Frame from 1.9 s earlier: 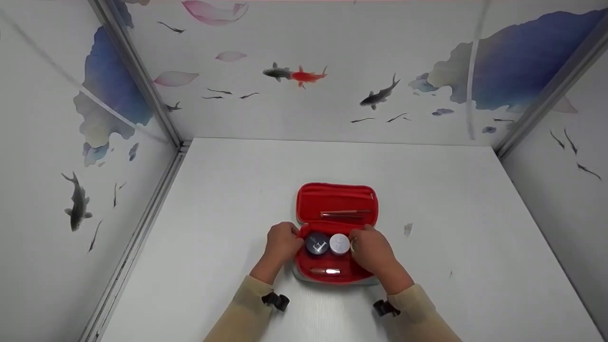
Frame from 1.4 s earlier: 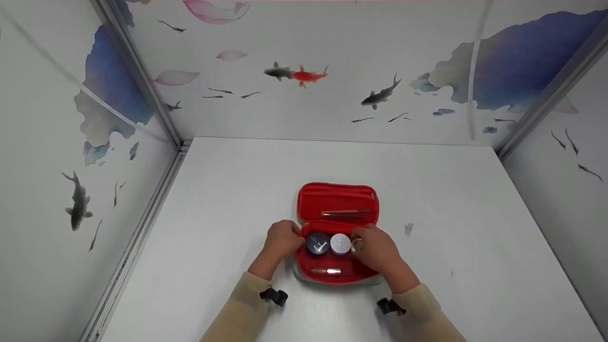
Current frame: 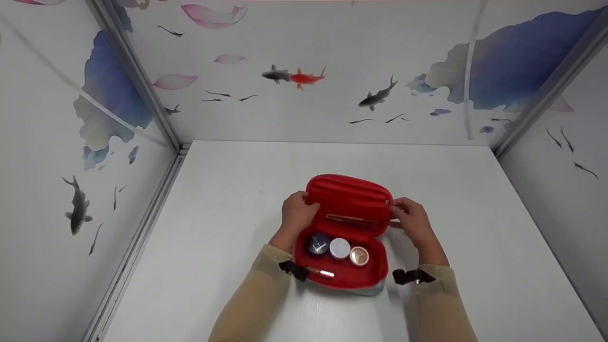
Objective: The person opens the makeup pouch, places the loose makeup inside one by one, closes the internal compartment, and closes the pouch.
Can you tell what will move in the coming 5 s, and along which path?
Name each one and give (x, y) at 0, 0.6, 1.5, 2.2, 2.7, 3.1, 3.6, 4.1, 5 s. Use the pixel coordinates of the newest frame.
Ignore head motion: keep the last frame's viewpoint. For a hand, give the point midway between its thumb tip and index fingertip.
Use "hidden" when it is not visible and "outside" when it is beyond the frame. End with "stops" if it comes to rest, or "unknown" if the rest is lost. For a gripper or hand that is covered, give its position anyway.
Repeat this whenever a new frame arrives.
left hand: (318, 199) (382, 210) (385, 210) (382, 212) (378, 212) (376, 213) (370, 213) (364, 212) (352, 211)

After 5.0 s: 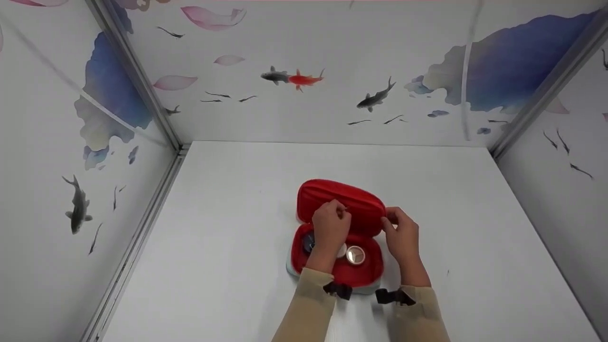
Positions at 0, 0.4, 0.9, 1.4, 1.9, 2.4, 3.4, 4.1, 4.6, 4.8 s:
left hand: (350, 212) (345, 212) (341, 211) (331, 210) (326, 210) (321, 210) (308, 211) (304, 209) (301, 200) (302, 209)

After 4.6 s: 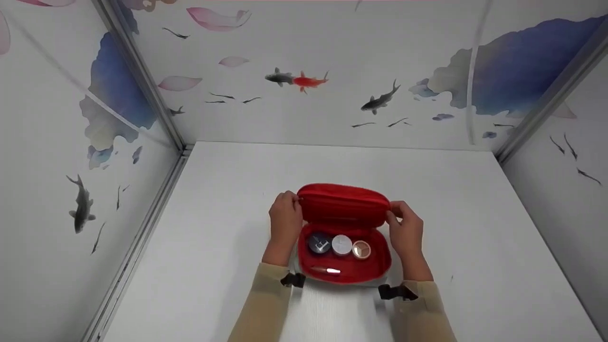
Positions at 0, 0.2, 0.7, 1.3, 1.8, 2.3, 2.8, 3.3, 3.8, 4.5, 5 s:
light blue makeup pouch with red lining: (344, 236) (344, 240) (343, 248) (345, 252) stops
left hand: (303, 202) (304, 211) (303, 250) (344, 227) stops
right hand: (390, 210) (392, 216) (394, 249) (394, 260) (393, 265) (396, 251) (381, 225) (379, 230) (383, 227) (387, 227) (392, 232)

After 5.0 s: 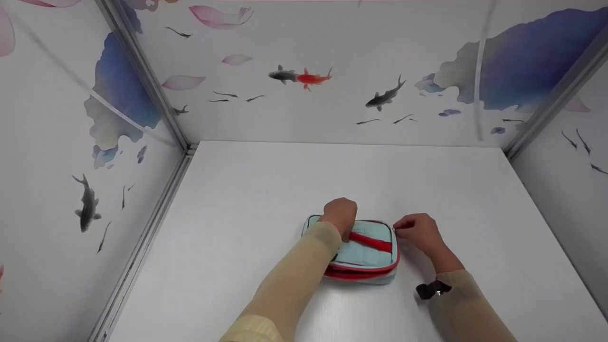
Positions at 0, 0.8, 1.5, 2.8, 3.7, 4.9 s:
light blue makeup pouch with red lining: (352, 250) (353, 249) (354, 247) (348, 230) stops
left hand: (352, 229) (353, 229) (356, 226) (351, 205) (348, 204) (345, 207)

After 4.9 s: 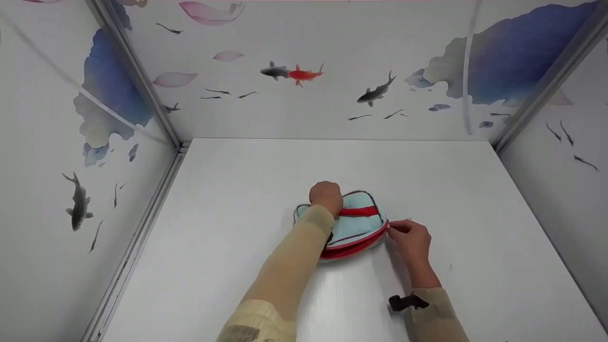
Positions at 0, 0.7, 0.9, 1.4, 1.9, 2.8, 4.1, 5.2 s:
left hand: (338, 202) (338, 205) (336, 210) (336, 212) (336, 210) (336, 210) (337, 215) (341, 218)
right hand: (393, 226) (393, 228) (392, 229) (389, 231) (388, 232) (383, 238) stops

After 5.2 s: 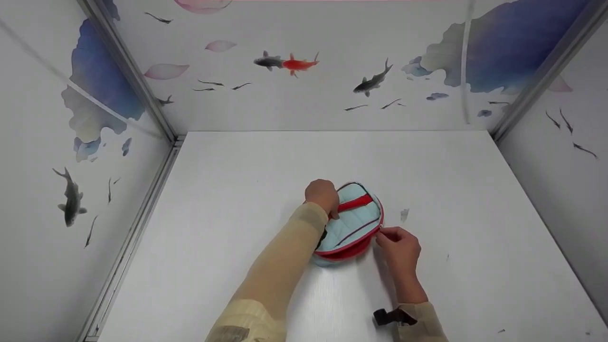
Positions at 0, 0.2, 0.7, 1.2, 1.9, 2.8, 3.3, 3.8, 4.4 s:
left hand: (338, 210) (337, 210) (337, 210) (337, 212) (337, 212) (337, 211) (342, 208) (346, 209) (326, 208)
right hand: (382, 232) (380, 234) (372, 242) (379, 233) (369, 246) (353, 259) (336, 259) (376, 206) (349, 202)

